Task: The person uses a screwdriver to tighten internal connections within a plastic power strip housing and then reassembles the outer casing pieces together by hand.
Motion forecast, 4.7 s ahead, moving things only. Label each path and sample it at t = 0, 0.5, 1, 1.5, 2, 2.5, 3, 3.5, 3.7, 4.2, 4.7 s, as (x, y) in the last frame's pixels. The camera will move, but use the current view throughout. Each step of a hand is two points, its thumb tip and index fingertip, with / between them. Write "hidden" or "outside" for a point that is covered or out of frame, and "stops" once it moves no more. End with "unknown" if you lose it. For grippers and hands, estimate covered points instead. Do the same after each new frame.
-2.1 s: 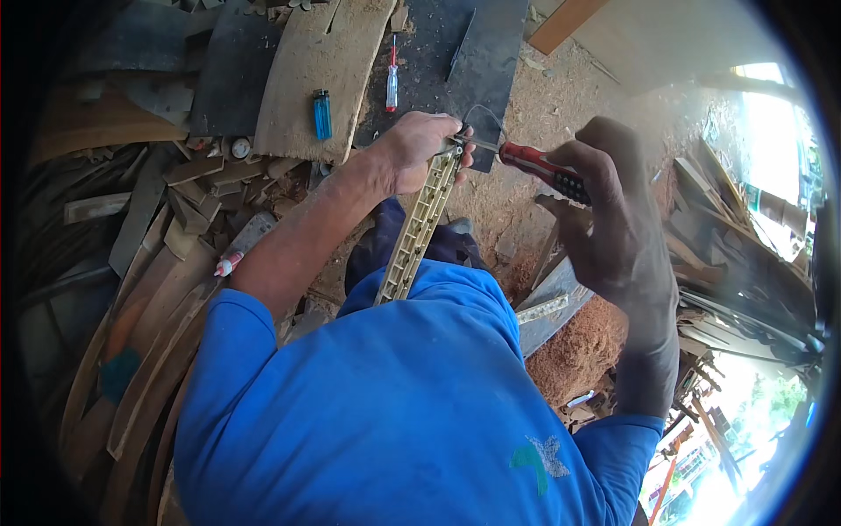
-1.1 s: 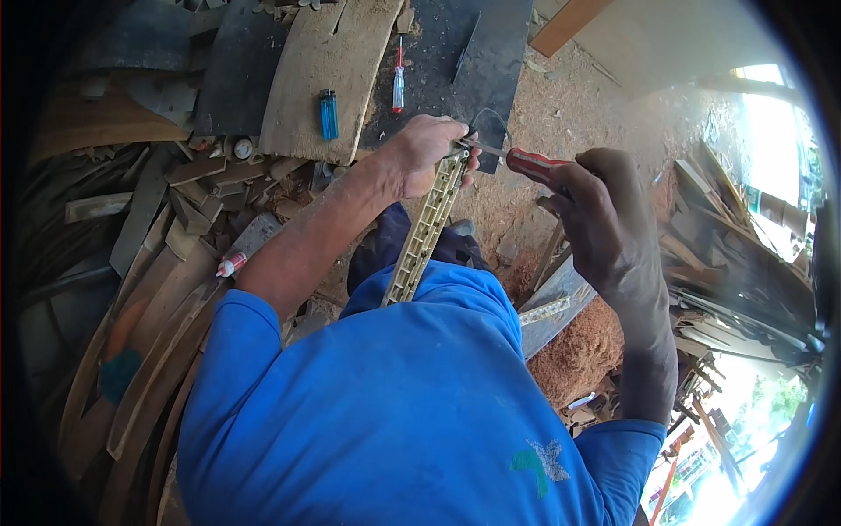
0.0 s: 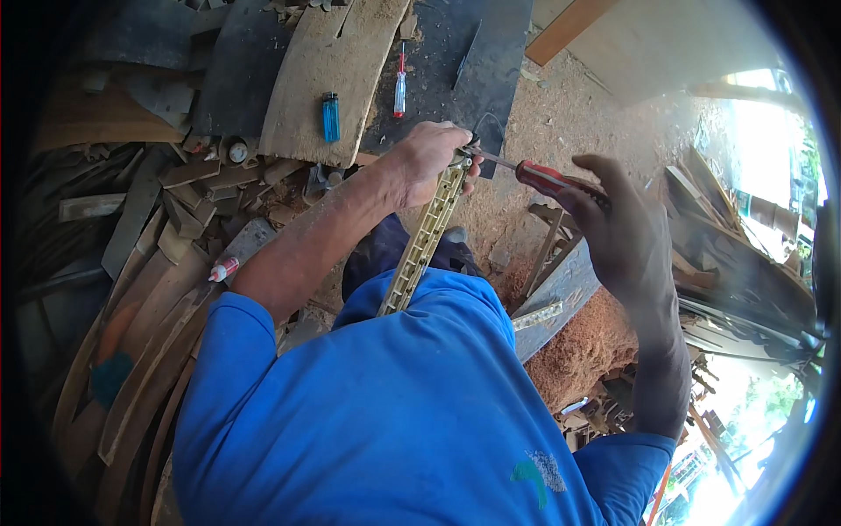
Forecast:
large screwdriver with stars-and-stripes handle: (537, 176) (541, 179) (539, 178) (548, 184) (559, 200) (561, 200) (554, 200) (551, 179) (545, 178) stops
right hand: (561, 210)/(577, 174) (572, 203)/(586, 166) (571, 206)/(583, 165) (574, 214)/(573, 183) (583, 236)/(584, 200) (584, 236)/(584, 201) (581, 243)/(575, 205) (572, 218)/(565, 181) (559, 216)/(554, 187) (553, 217)/(564, 179) (556, 217)/(559, 191)

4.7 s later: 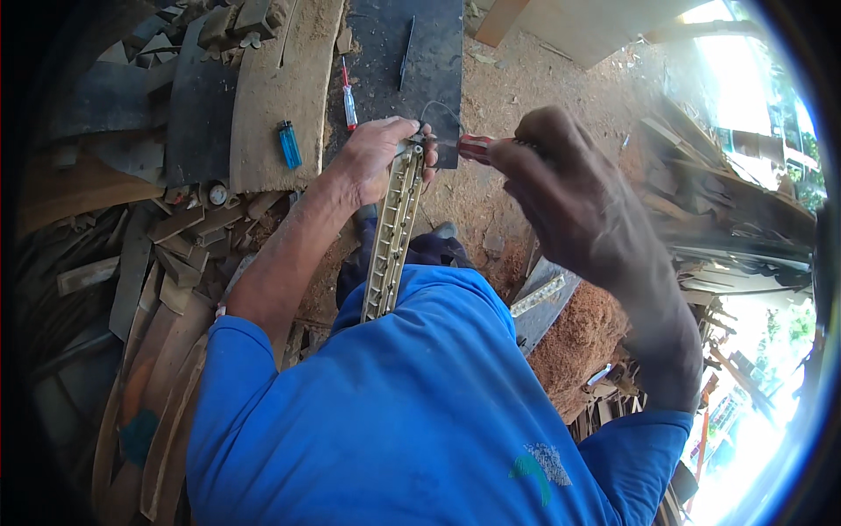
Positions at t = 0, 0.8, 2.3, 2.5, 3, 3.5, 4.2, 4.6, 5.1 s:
cream plastic power strip housing: (394, 230) (398, 225) (389, 210) (391, 211) (397, 213) (414, 227) (410, 231) (408, 228) (417, 249)
large screwdriver with stars-and-stripes handle: (478, 149) (495, 146) (507, 169) (507, 166) (523, 174) (530, 186) (549, 207) (551, 223) (514, 205)
left hand: (414, 123)/(428, 132) (421, 116)/(437, 126) (427, 106)/(434, 118) unknown
right hand: (502, 180)/(494, 153) (519, 175)/(512, 150) (514, 177)/(512, 193) (510, 204)/(516, 178) (542, 172)/(530, 173) (560, 235)/(541, 184) (569, 222)/(546, 205) (563, 252)/(563, 226) (501, 229)/(522, 198)

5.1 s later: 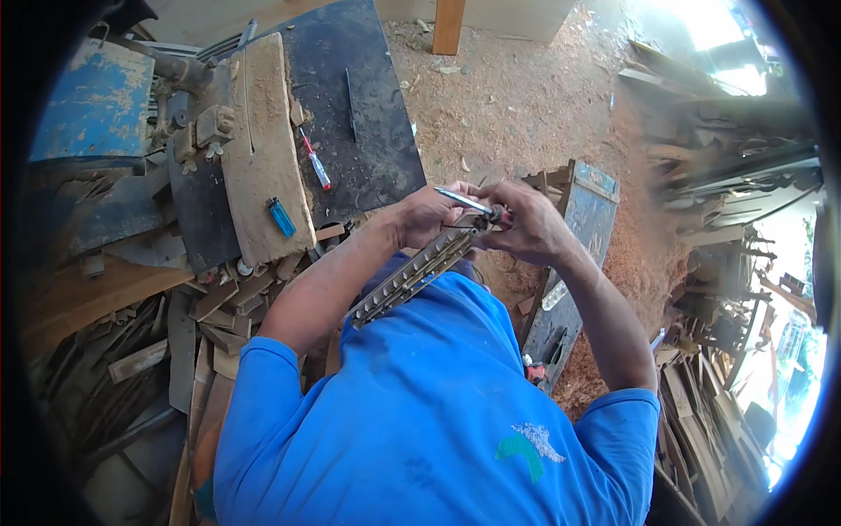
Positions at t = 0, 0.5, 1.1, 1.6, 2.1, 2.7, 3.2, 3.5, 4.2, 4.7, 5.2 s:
cream plastic power strip housing: (415, 275) (436, 222) (424, 124) (430, 132) (435, 128) (431, 121) (439, 138) (436, 131) (428, 107) (447, 109) (434, 115)
large screwdriver with stars-and-stripes handle: (489, 212) (549, 211) (546, 222) (544, 227) (549, 217) (559, 213) (551, 203) (552, 201) (552, 197) (556, 205) (524, 194)
left hand: (477, 197)/(486, 202) (389, 166)/(391, 160) (483, 183)/(480, 173) (479, 177)/(465, 162) (490, 176)/(474, 150) (508, 192)/(479, 149) (490, 179)/(485, 157) (501, 180)/(489, 159) (503, 185)/(472, 124) (477, 171)/(475, 137) (458, 189)/(456, 145)
right hand: (483, 236)/(494, 203) (518, 224)/(532, 219) (517, 221)/(517, 222) (514, 227)/(516, 226) (518, 224)/(525, 221) (521, 221)/(524, 212) (523, 210)/(512, 198) (531, 197)/(520, 195) (521, 197)/(520, 195) (529, 202)/(528, 191) (497, 210)/(494, 185)

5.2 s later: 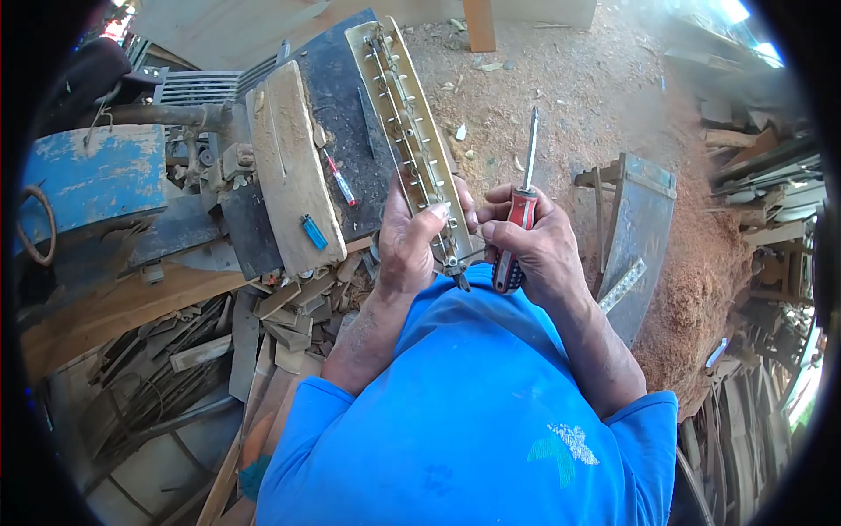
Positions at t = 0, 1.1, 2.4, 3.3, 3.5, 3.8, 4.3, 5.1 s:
cream plastic power strip housing: (410, 134) (431, 168) (404, 169) (429, 186) (430, 173) (432, 175) (432, 171) (461, 169)
large screwdriver with stars-and-stripes handle: (523, 205) (506, 229) (491, 237) (499, 238) (497, 231) (496, 231) (468, 250) (479, 242)
left hand: (438, 208)/(438, 161) (453, 272)/(422, 187) (423, 225)/(425, 186) (425, 218)/(445, 197) (430, 213)/(441, 183) (431, 211)/(438, 177) (434, 228)/(431, 187) (454, 241)/(459, 198)
right hand: (489, 225)/(493, 197) (465, 248)/(478, 235) (458, 246)/(461, 237) (462, 249)/(475, 241) (465, 242)/(471, 235) (469, 239)/(469, 231) (460, 259)/(463, 244) (463, 249)/(471, 242)

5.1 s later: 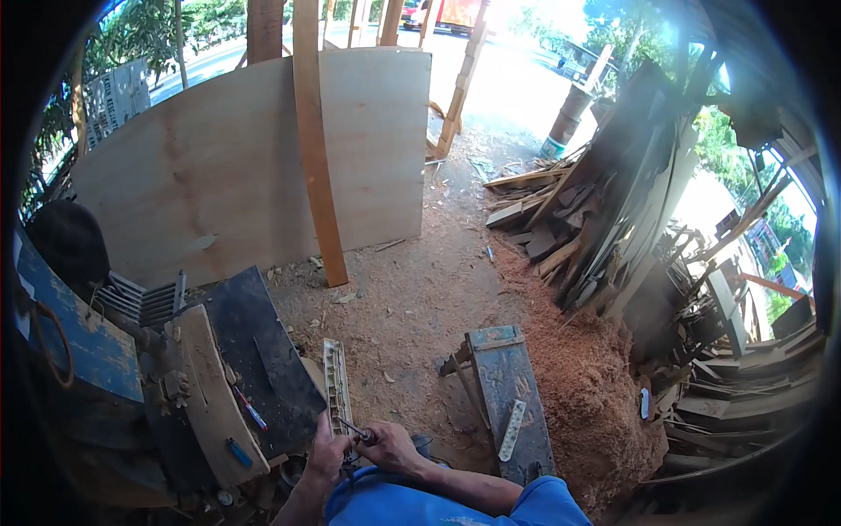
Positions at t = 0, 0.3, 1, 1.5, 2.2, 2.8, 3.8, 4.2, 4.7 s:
cream plastic power strip housing: (338, 391) (330, 404) (314, 394) (316, 402) (319, 398) (325, 397) (320, 390) (321, 387) (308, 390)
large screwdriver with stars-and-stripes handle: (367, 437) (370, 434) (398, 448) (394, 450) (393, 445) (394, 446) (383, 436) (402, 437) (382, 417)
left hand: (348, 440)/(343, 410) (333, 439)/(335, 416) (305, 421)/(316, 404) (301, 422)/(319, 409) (304, 422)/(320, 406) (317, 426)/(323, 407) (310, 417)/(328, 412) (311, 416)/(333, 412) (300, 413)/(331, 402)
right hand: (357, 444)/(361, 439) (357, 446)/(356, 443) (431, 465)/(414, 439) (427, 463)/(407, 439) (427, 457)/(407, 434) (426, 458)/(413, 436) (417, 447)/(395, 425) (418, 441)/(406, 422) (358, 438)/(362, 433)

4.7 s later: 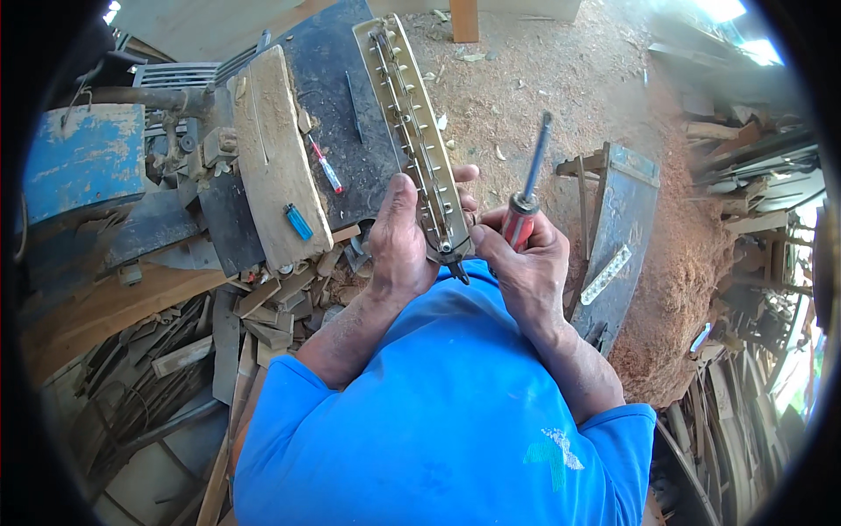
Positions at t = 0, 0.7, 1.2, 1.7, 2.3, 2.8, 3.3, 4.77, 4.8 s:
cream plastic power strip housing: (415, 138) (407, 138) (413, 137) (446, 132) (469, 130) (457, 132) (461, 133) (445, 149) (444, 147)
large screwdriver with stars-and-stripes handle: (522, 212) (509, 226) (511, 234) (515, 229) (517, 228) (512, 243) (506, 239) (513, 232) (516, 230)
left hand: (393, 172)/(447, 164) (386, 184)/(454, 175) (398, 192)/(440, 168) (425, 186)/(462, 176) (449, 193)/(480, 193) (442, 195)/(478, 196) (446, 195)/(468, 204) (446, 232)/(451, 166) (447, 231)/(451, 165)
right hand: (474, 232)/(481, 224) (472, 239)/(474, 225) (476, 250)/(481, 236) (484, 244)/(497, 239) (493, 242)/(503, 236) (492, 238)/(494, 228) (487, 239)/(491, 232) (473, 251)/(480, 233) (471, 250)/(479, 232)

